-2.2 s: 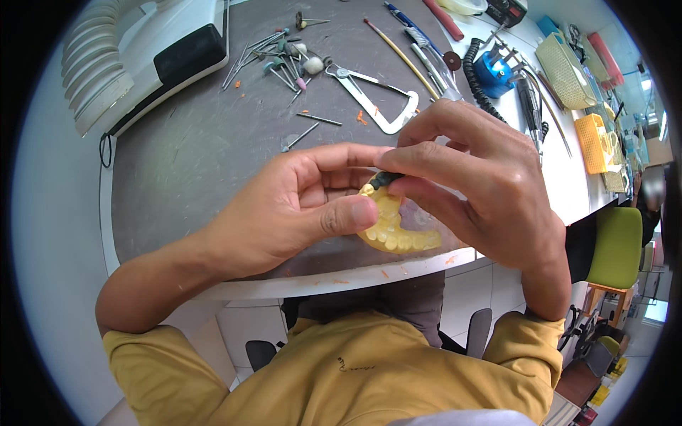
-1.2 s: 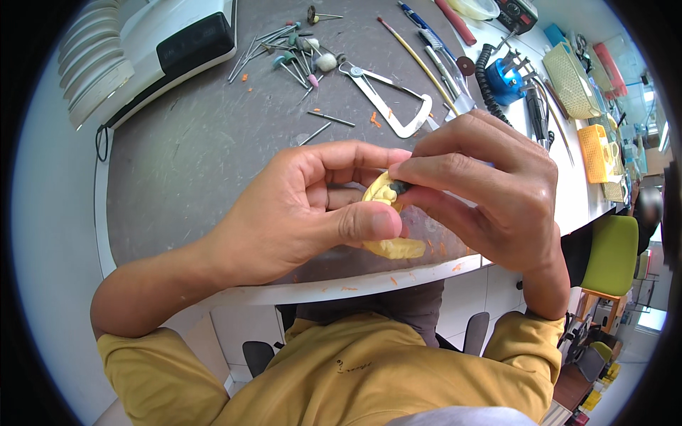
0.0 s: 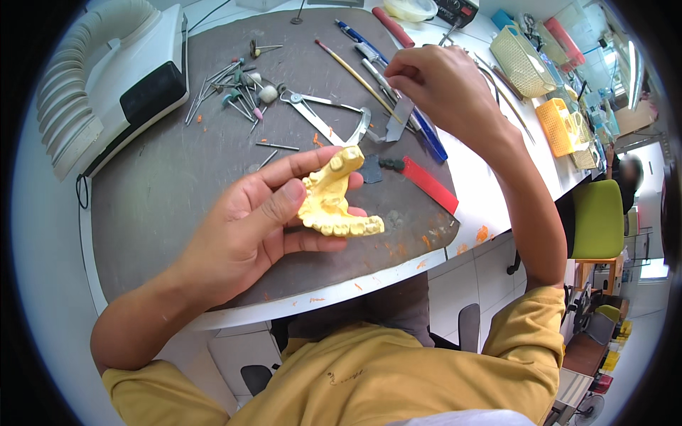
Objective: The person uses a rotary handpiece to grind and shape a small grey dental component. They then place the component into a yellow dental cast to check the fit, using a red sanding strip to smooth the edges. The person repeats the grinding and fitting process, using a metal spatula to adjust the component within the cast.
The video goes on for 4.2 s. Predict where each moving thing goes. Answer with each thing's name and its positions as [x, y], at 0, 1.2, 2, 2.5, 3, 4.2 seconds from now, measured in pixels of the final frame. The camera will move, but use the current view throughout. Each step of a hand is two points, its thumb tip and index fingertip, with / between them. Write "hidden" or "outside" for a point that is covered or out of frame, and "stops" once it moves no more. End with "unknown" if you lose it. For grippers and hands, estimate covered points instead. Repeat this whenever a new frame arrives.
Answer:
yellow dental cast: [330, 200] [342, 227] [343, 231] [342, 230] [342, 233] [323, 222]
metal craft knife: [382, 82] [413, 270] [397, 259] [396, 257] [399, 253] [397, 260]
left hand: [307, 168]/[338, 151] [316, 191]/[357, 182] [323, 196]/[358, 187] [323, 198]/[357, 187] [322, 196]/[356, 188] [331, 255]/[319, 226]
right hand: [398, 83]/[399, 76] [391, 281]/[420, 256] [376, 264]/[400, 248] [380, 259]/[398, 249] [381, 259]/[408, 244] [362, 249]/[369, 216]

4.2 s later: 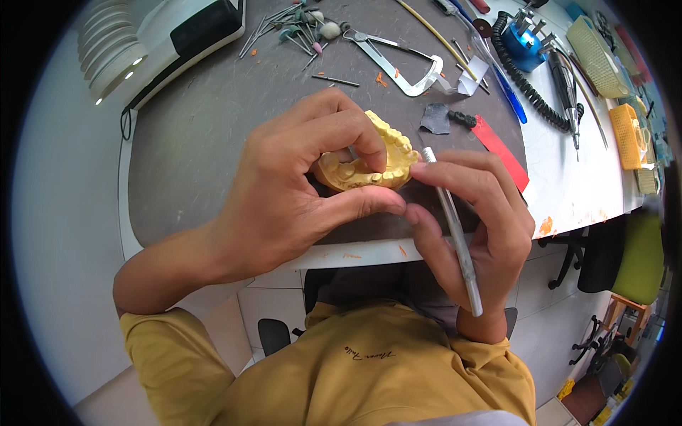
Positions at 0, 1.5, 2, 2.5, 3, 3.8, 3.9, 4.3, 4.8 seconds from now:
yellow dental cast: [373, 165] [375, 185] [371, 187] [370, 188] [370, 188] [375, 191] [376, 188] [374, 192] [376, 195]
metal craft knife: [453, 222] [473, 278] [470, 274] [473, 276] [475, 276] [474, 277] [496, 272] [487, 282] [478, 284]
left hand: [376, 207]/[368, 170] [390, 218]/[336, 158] [387, 219]/[340, 164] [387, 220]/[325, 157] [387, 222]/[327, 160] [387, 224]/[340, 191] [391, 223]/[344, 196] [395, 221]/[345, 215] [397, 220]/[355, 216]
right hand: [413, 204]/[428, 165] [428, 229]/[446, 228] [423, 228]/[443, 228] [425, 228]/[444, 231] [428, 224]/[446, 229] [430, 226]/[449, 228] [438, 232]/[464, 227] [432, 248]/[463, 244] [418, 246]/[460, 249]

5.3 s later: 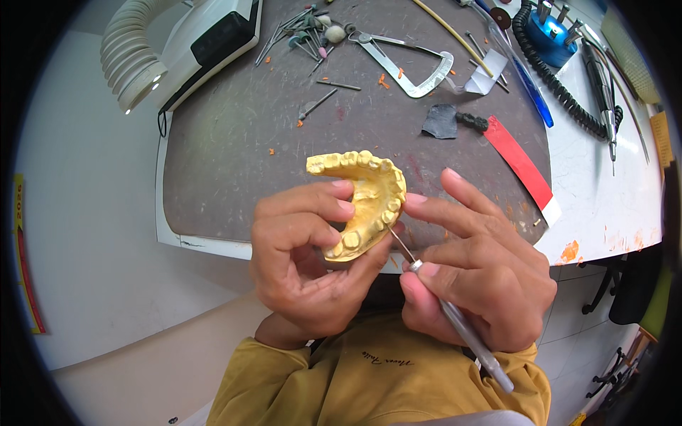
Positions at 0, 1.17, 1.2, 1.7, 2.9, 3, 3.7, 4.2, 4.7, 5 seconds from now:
yellow dental cast: [365, 203] [376, 203] [377, 204] [381, 204] [387, 205] [388, 205] [384, 204] [270, 144] [363, 94] [357, 94]
small grey dental bridge: [473, 121] [473, 121] [473, 121] [473, 121] [473, 121] [473, 121] [473, 121] [473, 121] [460, 124] [459, 113]
metal craft knife: [454, 315] [457, 311] [451, 312] [441, 317] [449, 320] [449, 319] [453, 311] [598, 81] [442, 47] [442, 47]
left hand: [392, 232]/[340, 230] [375, 242]/[363, 233] [374, 244]/[363, 234] [375, 246]/[366, 237] [382, 244]/[379, 248] [384, 245]/[380, 249] [383, 245]/[375, 243] [279, 184]/[235, 110] [379, 145]/[429, 137] [349, 130]/[401, 110]
right hand: [398, 264]/[442, 274] [416, 276]/[444, 272] [413, 277]/[441, 275] [401, 272]/[429, 280] [406, 278]/[435, 284] [406, 279]/[434, 283] [405, 286]/[429, 277] [558, 107]/[549, 58] [487, 119]/[490, 104] [489, 112]/[483, 97]

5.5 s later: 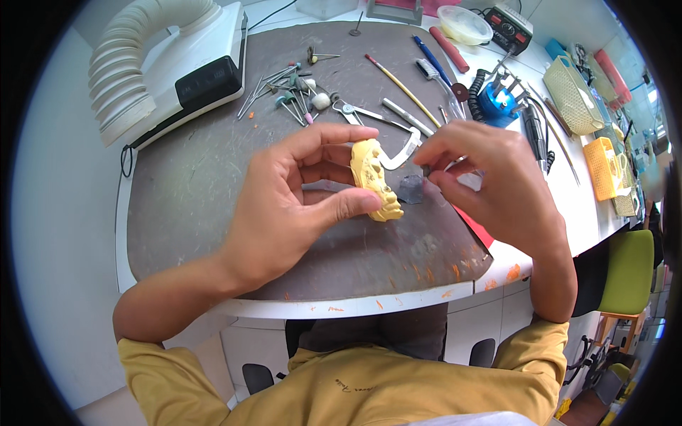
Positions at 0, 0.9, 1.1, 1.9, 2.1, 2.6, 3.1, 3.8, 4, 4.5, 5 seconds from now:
yellow dental cast: [372, 178] [382, 186] [381, 186] [380, 186] [379, 185] [377, 186] [379, 187] [389, 167] [386, 179] [384, 182] [381, 185]
small grey dental bridge: [427, 169] [401, 179] [400, 179] [395, 183] [395, 184] [394, 185] [393, 187] [366, 140] [362, 155] [363, 156] [360, 164]
left hand: [380, 206]/[374, 137] [388, 224]/[376, 149] [388, 223]/[376, 149] [387, 226]/[374, 146] [386, 224]/[371, 146] [386, 227]/[370, 146] [388, 229]/[372, 145] [349, 144]/[369, 113] [349, 146]/[368, 127] [359, 151]/[376, 132] [350, 143]/[376, 133]
right hand: [439, 178]/[428, 157] [406, 186]/[404, 156] [407, 188]/[405, 163] [404, 176]/[403, 166] [406, 182]/[409, 184] [403, 191]/[410, 198] [400, 199]/[406, 201] [402, 220]/[412, 143] [396, 222]/[420, 144] [394, 230]/[423, 149] [391, 235]/[416, 159]

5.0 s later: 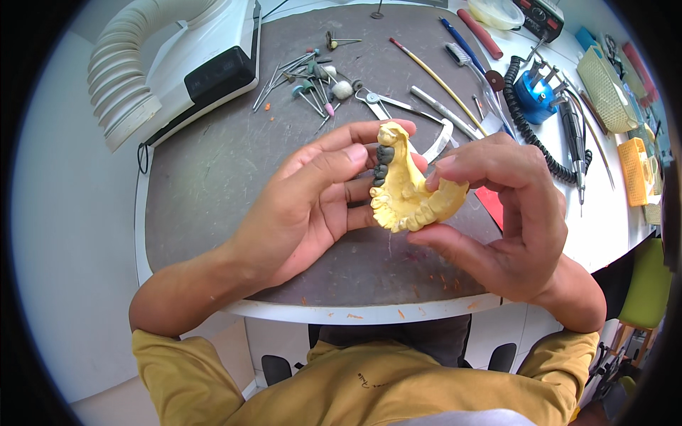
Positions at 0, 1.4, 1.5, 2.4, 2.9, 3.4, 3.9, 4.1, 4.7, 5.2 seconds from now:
yellow dental cast: [408, 189] [406, 196] [407, 197] [409, 225] [397, 187] [400, 193] [412, 192] [425, 173] [418, 168] [414, 170]
small grey dental bridge: [383, 166] [421, 186] [421, 187] [426, 206] [399, 171] [394, 173] [406, 181] [411, 169] [401, 171] [396, 172]
left hand: [372, 141]/[403, 126] [392, 210]/[381, 149] [395, 211]/[382, 152] [407, 207]/[383, 161] [387, 215]/[353, 142] [392, 222]/[391, 161] [402, 236]/[399, 167] [402, 218]/[395, 155] [392, 187]/[393, 170] [387, 187]/[388, 173]
right hand: [417, 243]/[449, 162] [441, 175]/[436, 184] [439, 181]/[436, 186] [429, 198]/[428, 203] [429, 225]/[428, 167] [437, 213]/[424, 166] [429, 216]/[426, 128] [427, 203]/[432, 117] [404, 228]/[432, 114] [404, 232]/[430, 115]

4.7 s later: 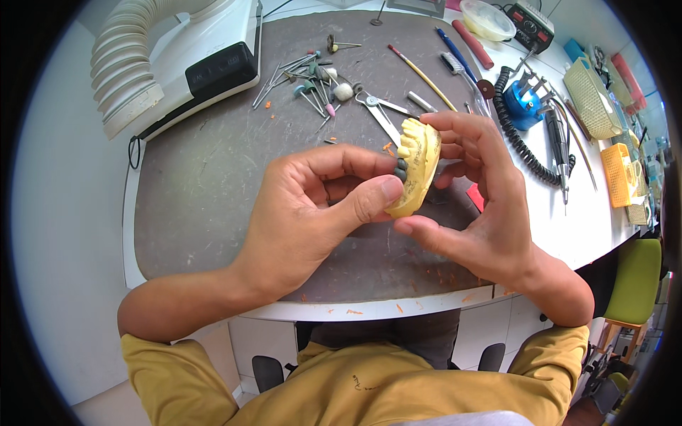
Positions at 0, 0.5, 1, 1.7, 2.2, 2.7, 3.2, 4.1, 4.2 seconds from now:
small grey dental bridge: [401, 169] [396, 171] [397, 171] [397, 172] [396, 180] [398, 180] [396, 179] [411, 183] [411, 185]
left hand: [394, 184]/[393, 169] [389, 184]/[387, 172] [390, 186]/[389, 172] [401, 188]/[393, 173] [387, 172]/[394, 166] [383, 170]/[387, 163] [387, 171]/[387, 161] [410, 214]/[402, 169] [406, 215]/[400, 169]

